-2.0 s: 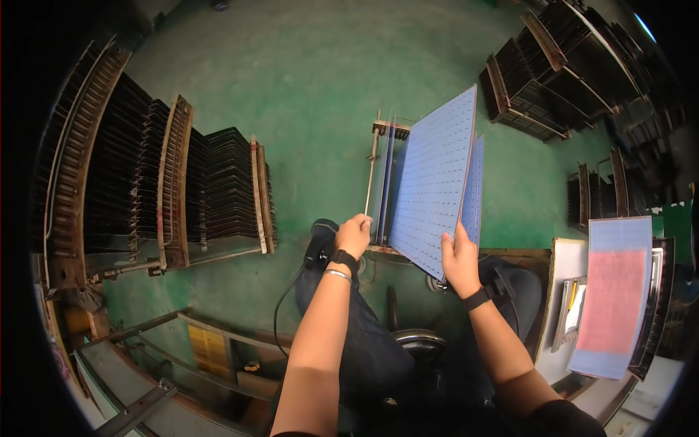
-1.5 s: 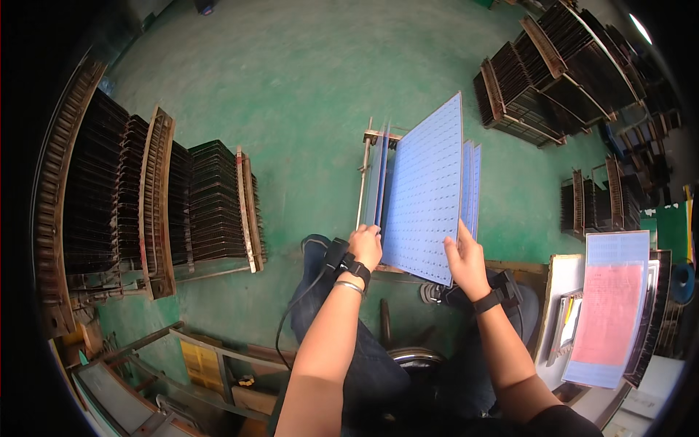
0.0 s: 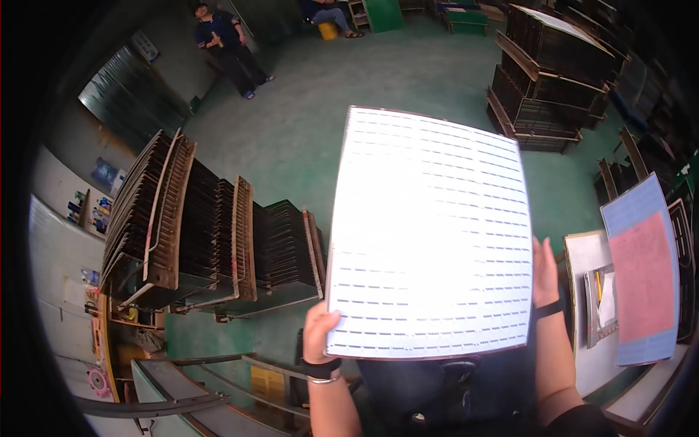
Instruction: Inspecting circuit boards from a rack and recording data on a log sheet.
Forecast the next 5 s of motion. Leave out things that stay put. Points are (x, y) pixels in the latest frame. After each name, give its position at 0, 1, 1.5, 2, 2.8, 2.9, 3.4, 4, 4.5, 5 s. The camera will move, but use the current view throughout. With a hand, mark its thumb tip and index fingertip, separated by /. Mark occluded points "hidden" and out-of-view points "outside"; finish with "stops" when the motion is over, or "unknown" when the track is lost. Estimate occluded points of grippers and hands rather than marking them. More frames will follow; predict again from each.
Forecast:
light blue circuit board panel: (431, 233) (459, 264) (477, 295) (480, 298) (462, 264) (483, 324) (443, 292) (425, 237) (449, 224) (446, 241)
left hand: (334, 314)/(351, 301) (353, 342)/(355, 317) (345, 333)/(353, 312) (343, 328)/(353, 311) (358, 317)/(358, 307) (374, 321)/(367, 308) (333, 295)/(344, 275) (353, 325)/(353, 298) (322, 317)/(346, 294) (349, 324)/(354, 302)
right hand: (543, 239)/(520, 229) (609, 258)/(589, 239) (581, 274)/(565, 258) (576, 273)/(560, 259) (592, 261)/(589, 245) (591, 260)/(588, 245) (568, 264)/(550, 254) (586, 263)/(563, 245) (540, 283)/(528, 253) (604, 257)/(589, 240)

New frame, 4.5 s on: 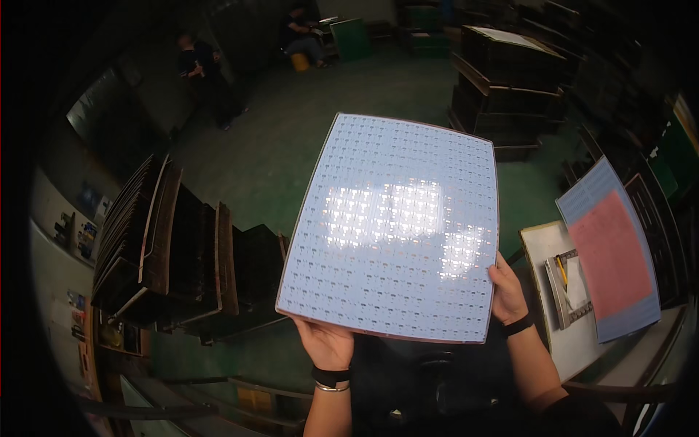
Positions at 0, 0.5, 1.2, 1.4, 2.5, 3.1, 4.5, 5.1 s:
light blue circuit board panel: (399, 224) (400, 240) (445, 318) (441, 284) (428, 217) (396, 231) hidden hidden
light blue circuit board panel: hidden hidden hidden hidden hidden (374, 239) (385, 239) (437, 267)
left hand: (298, 313)/(318, 291) (323, 321)/(326, 302) (326, 320)/(325, 309) (331, 315)/(328, 298) (377, 303)/(385, 308) (372, 270)/(372, 273) (315, 324)/(329, 314) (326, 314)/(349, 309)
right hand: (491, 267)/(478, 245) (556, 238)/(540, 226) (535, 241)/(528, 228) (540, 240)/(529, 225) (468, 270)/(464, 257) (414, 267)/(417, 245) (498, 227)/(473, 223) (534, 263)/(521, 243)

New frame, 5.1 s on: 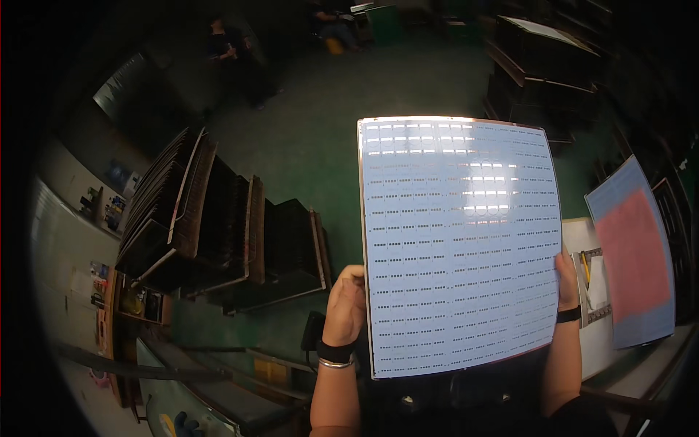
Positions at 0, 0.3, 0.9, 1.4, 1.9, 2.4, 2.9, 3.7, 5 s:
light blue circuit board panel: (463, 245) (458, 223) (463, 274) (451, 203) (463, 254) (463, 250) (460, 229) (469, 264) (420, 209)
left hand: (350, 280)/(373, 278) (365, 265)/(364, 258) (378, 276)/(371, 254) (381, 297)/(389, 277) (352, 292)/(359, 276) (339, 292)/(346, 276) (334, 285)/(333, 278) (342, 283)/(347, 265) (356, 402)/(393, 410)
right hand: (558, 253)/(547, 232) (564, 240)/(559, 224) (554, 238)/(535, 227) (530, 257)/(521, 237) (579, 250)/(561, 242) (566, 252)/(547, 243) (565, 251)/(562, 237) (566, 244)/(574, 223) (438, 239)/(440, 221)

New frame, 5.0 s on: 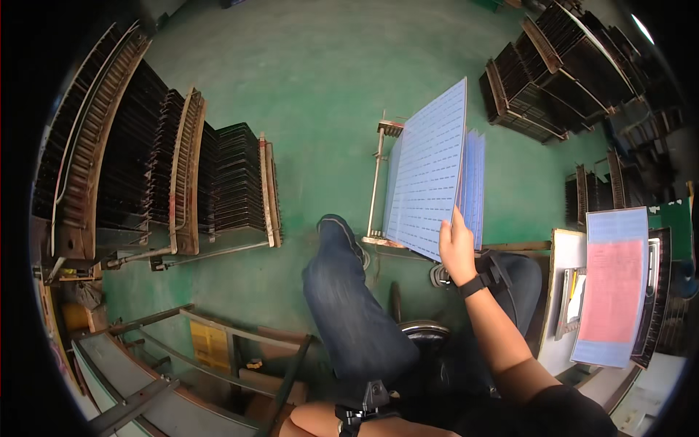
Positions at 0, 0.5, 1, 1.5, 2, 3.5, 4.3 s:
pink form in plastic sleeve: (612, 291) (612, 291) (612, 291) (612, 291) (613, 293) (593, 323) (577, 253)
black magnifying glass: hidden hidden (615, 434) (615, 434) (615, 434) outside outside
right hand: (445, 221)/(451, 198) (414, 219)/(414, 201) (590, 264)/(595, 251) (621, 307)/(633, 301) (624, 308)/(629, 311) outside outside

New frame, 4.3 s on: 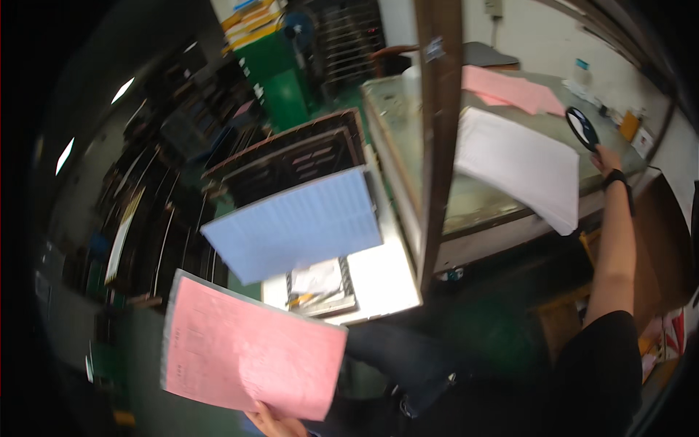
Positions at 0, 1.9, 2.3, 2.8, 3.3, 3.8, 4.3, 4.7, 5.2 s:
pink form in plastic sleeve: (253, 350) hidden (258, 364) (263, 358) (279, 335) (286, 334) (290, 336) (294, 338) (297, 337)
yellow and black pen: (305, 298) hidden (288, 279) (428, 322) (516, 123) (505, 136) stops
right hand: (598, 138)/(599, 142) (314, 293)/(308, 287) (296, 281)/(298, 278) (429, 326)/(392, 312) (497, 133)/(495, 140) (483, 158)/(489, 157) (483, 164)/(488, 160) (483, 162)/(490, 159) (486, 161)/(493, 157)

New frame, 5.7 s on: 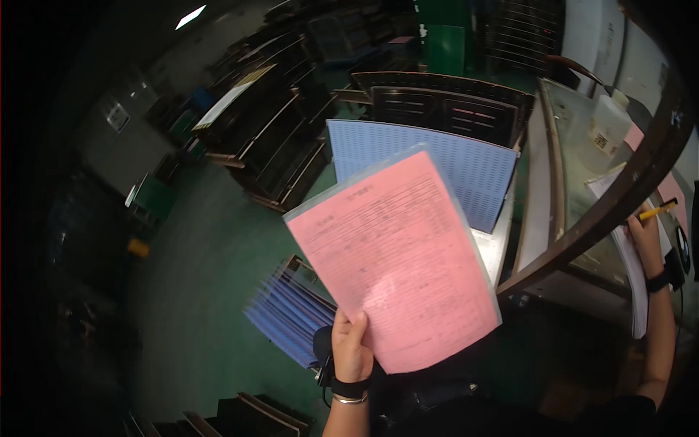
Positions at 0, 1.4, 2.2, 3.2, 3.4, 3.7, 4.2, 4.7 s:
yellow and black pen: (653, 212) (641, 206) (656, 196) (660, 193) (658, 193) (656, 192) (652, 193) (658, 194)
right hand: (629, 213)/(632, 218) (619, 215)/(624, 216) (640, 196)/(642, 201) (643, 195)/(644, 198) (642, 194)/(644, 198) (641, 194)/(642, 197) (636, 196)/(638, 200) (641, 197)/(643, 202)

